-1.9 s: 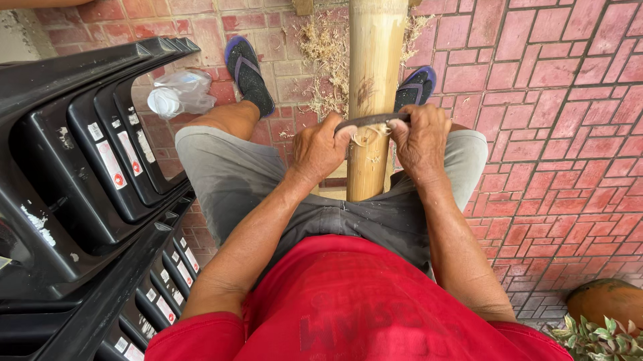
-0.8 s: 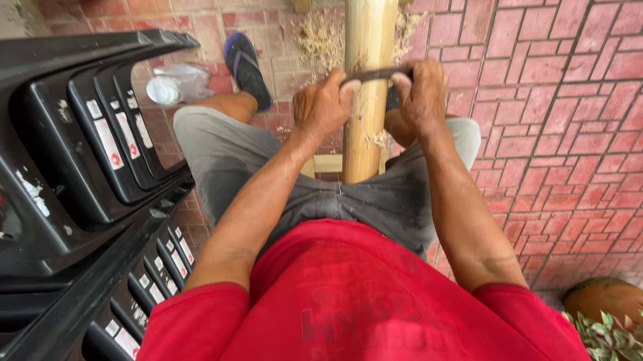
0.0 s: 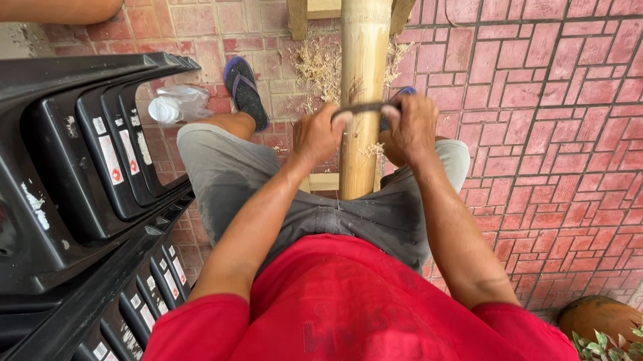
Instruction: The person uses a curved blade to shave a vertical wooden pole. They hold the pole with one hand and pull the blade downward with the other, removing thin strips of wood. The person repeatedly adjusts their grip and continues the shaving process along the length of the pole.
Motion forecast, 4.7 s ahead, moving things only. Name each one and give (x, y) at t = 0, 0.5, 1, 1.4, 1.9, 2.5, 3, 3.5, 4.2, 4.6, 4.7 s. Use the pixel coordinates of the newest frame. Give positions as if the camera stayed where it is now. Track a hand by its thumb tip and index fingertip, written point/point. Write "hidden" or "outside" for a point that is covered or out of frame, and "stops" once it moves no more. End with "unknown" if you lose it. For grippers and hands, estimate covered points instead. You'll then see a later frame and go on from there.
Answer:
curved dark metal blade: (365, 107) (357, 132) (372, 13) (373, 14) (365, 37) (380, 35) (384, 9) (359, 93) (276, 101) (277, 91) (273, 90)
pale bamboo pole: (363, 92) (363, 92) (363, 92) (363, 92) (363, 92) (363, 92) (363, 92) (363, 92) (352, 92) (345, 85) (345, 81)
left hand: (347, 112)/(338, 117) (342, 137)/(332, 137) (354, 13)/(344, 20) (353, 26)/(343, 30) (351, 34)/(341, 44) (356, 49)/(346, 57) (364, 14)/(353, 21) (337, 101)/(329, 107) (267, 129)/(272, 139) (267, 122)/(276, 133) (266, 124)/(274, 134)
right hand: (381, 107)/(393, 100) (377, 135)/(388, 122) (394, 6)/(408, 0) (394, 13)/(411, 10) (390, 26)/(406, 21) (401, 42)/(417, 34) (402, 7)/(418, 7) (383, 86)/(399, 81) (368, 28)/(379, 2) (340, 106)/(378, 66) (340, 107)/(375, 69)

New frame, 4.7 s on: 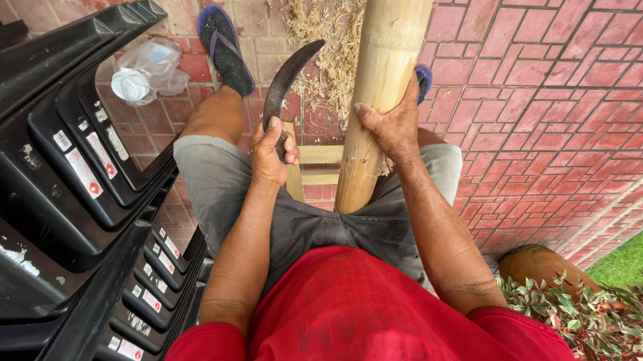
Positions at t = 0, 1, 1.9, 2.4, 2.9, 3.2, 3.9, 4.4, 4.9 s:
curved dark metal blade: (280, 84) (275, 77) (287, 80) (332, 96) (354, 108) (358, 21) (356, 20) (357, 48) (347, 146)
pale bamboo pole: (380, 98) (345, 120) (351, 98) stops
left hand: (273, 123)/(280, 133) (273, 113)/(281, 119) (286, 120)/(288, 125) (315, 122)/(314, 130) (338, 117)/(328, 115) (340, 33)/(326, 37) (340, 16)/(328, 21) (340, 58)/(325, 59) (333, 148)/(320, 146)
right hand: (357, 112)/(395, 70) (348, 90)/(373, 67) (360, 149)/(363, 150) (409, 119)/(417, 119) (377, 106)/(385, 92) (389, 23)/(396, 12) (383, 10)/(399, 1) (383, 51)/(394, 44) (367, 144)/(377, 140)

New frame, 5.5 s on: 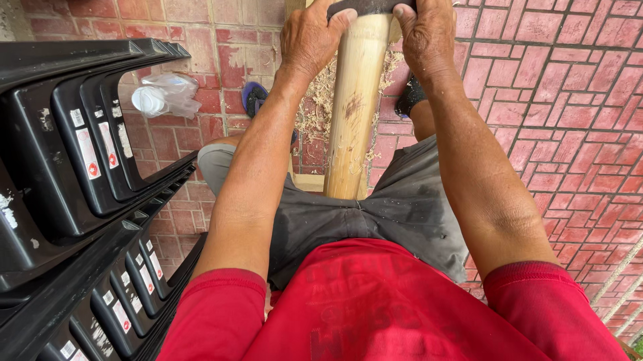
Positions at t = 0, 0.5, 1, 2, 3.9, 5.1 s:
curved dark metal blade: (371, 5) (367, 38) (371, 56) (364, 60) hidden (362, 108)
left hand: (353, 16)/(338, 11) (349, 47)/(333, 51) (351, 68)/(336, 72) (346, 73)/(330, 80) (356, 57)/(342, 54) (347, 111)/(332, 113)
right hand: (396, 14)/(407, 7) (393, 46)/(405, 38) (391, 67)/(404, 63) (387, 73)/(398, 68) (397, 54)/(403, 43) (380, 107)/(391, 100)

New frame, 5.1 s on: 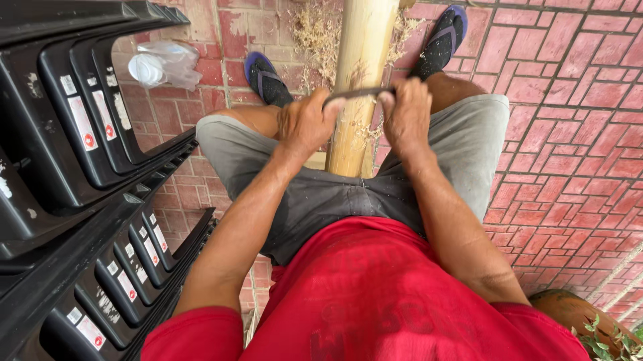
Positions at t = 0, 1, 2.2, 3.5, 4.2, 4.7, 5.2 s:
curved dark metal blade: (360, 92) (366, 21) (360, 61) (357, 81) (364, 52) (361, 99) (360, 84)
left hand: (343, 96)/(327, 98) (344, 37)/(330, 43) (345, 54)/(333, 59) (346, 71)/(334, 74) (347, 56)/(335, 61) (344, 100)/(332, 102) (346, 89)/(330, 90)
right hand: (380, 91)/(391, 84) (396, 33)/(405, 20) (384, 49)/(401, 45) (384, 73)/(399, 68) (390, 56)/(404, 52) (383, 103)/(395, 97) (380, 88)/(394, 82)

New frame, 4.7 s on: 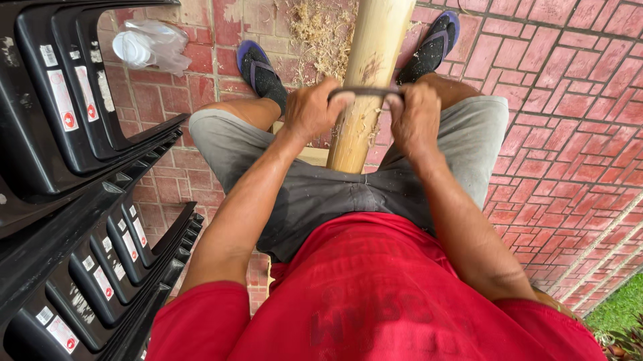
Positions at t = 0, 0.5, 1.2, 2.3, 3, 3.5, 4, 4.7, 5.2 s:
curved dark metal blade: (366, 90) (366, 75) (379, 30) (358, 124) (383, 38) (380, 61) (380, 21) (369, 59) (372, 54)
left hand: (350, 90)/(336, 92) (352, 79)/(335, 80) (360, 47)/(343, 48) (344, 123)/(330, 121) (368, 63)/(351, 62) (359, 74)/(345, 76) (360, 38)/(347, 43) (351, 69)/(338, 68) (356, 64)/(339, 65)
right hand: (387, 95)/(399, 90) (385, 80)/(399, 75) (398, 45)/(410, 37) (377, 120)/(390, 109) (397, 59)/(408, 47) (400, 69)/(411, 59) (403, 35)/(416, 25) (394, 69)/(406, 71) (396, 63)/(407, 65)

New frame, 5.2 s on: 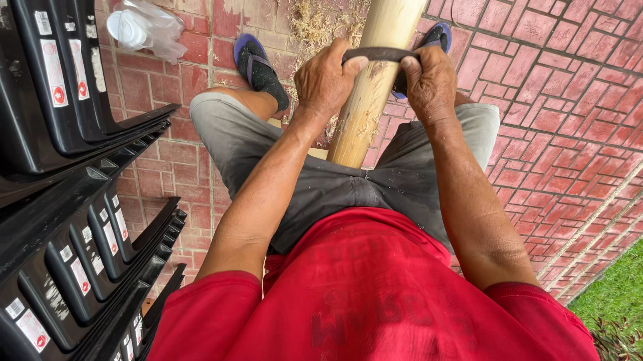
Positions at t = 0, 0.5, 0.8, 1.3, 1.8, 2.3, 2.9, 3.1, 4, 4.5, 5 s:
curved dark metal blade: (381, 53) (374, 78) (375, 60) (371, 60) (362, 98) (364, 82) (371, 65) (368, 83) (376, 29) (370, 51) (348, 75)
left hand: (365, 62)/(347, 61) (357, 87)/(341, 84) (357, 70)/(339, 70) (351, 81)/(335, 76) (354, 84)/(335, 79) (351, 86)/(337, 80) (352, 87)/(336, 84) (352, 89)/(337, 84) (356, 45)/(343, 46) (351, 58)/(341, 56) (340, 71)/(335, 69)
right hand: (404, 65)/(414, 68) (395, 87)/(405, 87) (397, 72)/(407, 75) (388, 78)/(403, 76) (386, 85)/(399, 83) (389, 87)/(403, 85) (389, 90)/(402, 89) (389, 89)/(402, 87) (401, 47)/(414, 47) (392, 56)/(409, 57) (374, 80)/(391, 80)

